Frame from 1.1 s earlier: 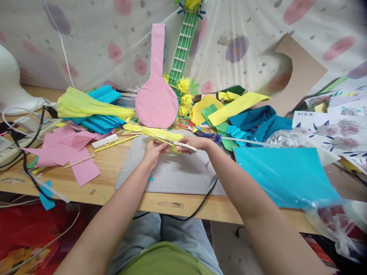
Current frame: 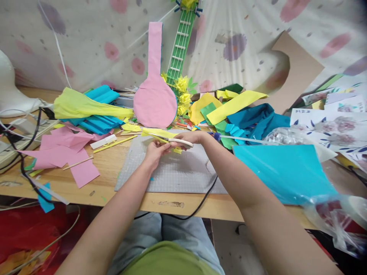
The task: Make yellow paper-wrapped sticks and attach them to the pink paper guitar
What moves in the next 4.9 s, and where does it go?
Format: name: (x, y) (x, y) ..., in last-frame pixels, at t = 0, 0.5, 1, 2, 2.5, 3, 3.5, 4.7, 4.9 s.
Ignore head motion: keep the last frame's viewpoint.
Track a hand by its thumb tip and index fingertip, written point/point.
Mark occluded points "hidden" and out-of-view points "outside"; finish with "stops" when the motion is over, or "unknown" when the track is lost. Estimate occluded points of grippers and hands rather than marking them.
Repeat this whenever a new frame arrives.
white-handled scissors: (171, 140) (167, 138) (168, 138) (171, 139) (171, 140) (167, 138) (165, 138) (172, 132) (174, 136)
small yellow crepe paper piece: (161, 134) (160, 133) (161, 134) (160, 132) (160, 133) (159, 134) (157, 133) (158, 125) (161, 126)
right hand: (169, 148)/(176, 149) (165, 146)/(170, 147) (167, 146)/(172, 147) (168, 141)/(172, 148) (170, 146)/(172, 147) (166, 145)/(167, 146) (165, 145)/(167, 145) (166, 137)/(176, 139) (171, 144)/(177, 142)

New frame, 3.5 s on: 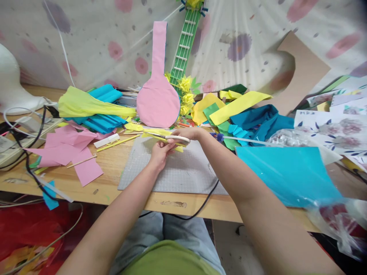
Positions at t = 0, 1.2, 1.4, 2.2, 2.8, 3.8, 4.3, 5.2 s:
white-handled scissors: (169, 137) (174, 132) (177, 136) (176, 151) (177, 150) (186, 148) (186, 148) hidden
small yellow crepe paper piece: (161, 133) (161, 125) (164, 126) (168, 130) stops
blue hot glue gun: (219, 137) (219, 137) (219, 137) (219, 137) (219, 137) (219, 137) (225, 136) (194, 149)
left hand: (176, 143)/(167, 144) (176, 147)/(168, 143) (174, 148)/(168, 144) (178, 155)/(178, 152) (178, 155)/(175, 152) (164, 141)/(162, 135) (167, 143)/(165, 133) (168, 142)/(168, 139)
right hand: (168, 145)/(170, 145) (169, 137)/(178, 139) (173, 143)/(179, 142) (173, 158)/(179, 154) (174, 155)/(180, 152) (210, 153)/(218, 159) (213, 138)/(213, 139) (185, 152)/(187, 156)

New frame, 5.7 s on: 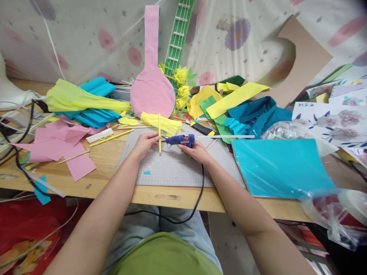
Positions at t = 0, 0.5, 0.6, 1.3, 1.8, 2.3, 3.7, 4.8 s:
yellow paper-wrapped stick: (159, 134) (160, 133) (160, 133) (160, 134) (161, 135) (161, 135) (157, 129) (148, 127)
blue hot glue gun: (182, 141) (181, 141) (182, 141) (184, 139) (184, 138) (185, 138) (208, 133) (207, 134)
left hand: (164, 137)/(163, 133) (163, 137)/(163, 134) (163, 138)/(163, 134) (163, 138)/(163, 134) (163, 139)/(164, 135) (164, 139)/(164, 136) (160, 134)/(159, 132) (154, 130)/(152, 129)
right hand: (179, 146)/(180, 147) (179, 147)/(181, 149) (178, 147)/(180, 149) (180, 145)/(179, 143) (179, 144)/(179, 144) (180, 143)/(180, 142) (204, 135)/(206, 137) (188, 130)/(186, 128)

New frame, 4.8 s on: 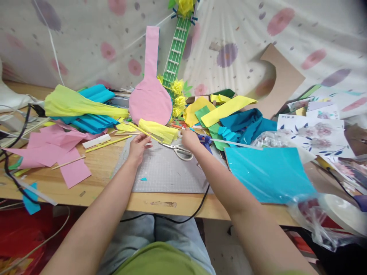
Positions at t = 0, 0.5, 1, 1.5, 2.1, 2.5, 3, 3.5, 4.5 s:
yellow paper-wrapped stick: (147, 134) (149, 135) (156, 138) (157, 139) (157, 139) (155, 138) (158, 139) (159, 140) (152, 136)
left hand: (152, 137)/(150, 136) (154, 138)/(152, 134) (159, 143)/(156, 136) (160, 144)/(152, 139) (160, 143)/(149, 140) (158, 142)/(148, 140) (162, 144)/(152, 141) (162, 145)/(151, 142) (154, 139)/(146, 138)
right hand: (184, 138)/(182, 136) (178, 130)/(176, 128) (163, 146)/(166, 145) (162, 148)/(161, 148) (162, 149)/(160, 148) (166, 144)/(166, 144) (162, 144)/(162, 144) (162, 146)/(161, 144) (165, 142)/(164, 147)

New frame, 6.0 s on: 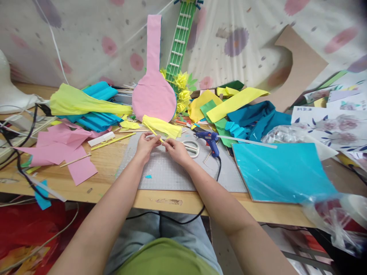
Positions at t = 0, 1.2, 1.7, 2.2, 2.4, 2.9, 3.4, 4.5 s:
yellow paper-wrapped stick: (157, 135) (157, 135) (157, 136) (156, 136) (157, 135) (156, 135) (162, 152) (166, 155)
left hand: (159, 134)/(152, 133) (159, 136)/(151, 133) (157, 136)/(148, 134) (155, 134)/(147, 133) (149, 128)/(149, 132) (155, 132)/(150, 133) (159, 136)/(152, 135) (164, 140)/(158, 136)
right hand: (164, 143)/(164, 147) (167, 144)/(166, 148) (166, 145)/(166, 149) (166, 146)/(165, 151) (168, 144)/(167, 151) (167, 144)/(166, 150) (165, 144)/(168, 150) (172, 138)/(171, 140)

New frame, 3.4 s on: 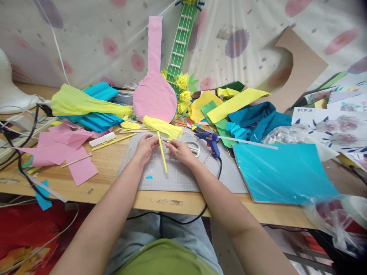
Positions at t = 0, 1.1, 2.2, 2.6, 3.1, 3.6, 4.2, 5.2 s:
yellow paper-wrapped stick: (162, 152) (166, 156) (165, 146) (160, 152) (160, 154) (160, 154) (160, 155) (162, 144)
blue hot glue gun: (210, 141) (210, 141) (201, 128) (183, 137) (184, 139) (183, 139) (185, 138) (205, 133)
right hand: (166, 144)/(169, 150) (173, 138)/(172, 140) (196, 132)/(195, 136) (178, 141)/(179, 144) (178, 143)/(179, 144) (179, 143)/(179, 143) (179, 141)/(180, 141) (200, 136)/(203, 138)

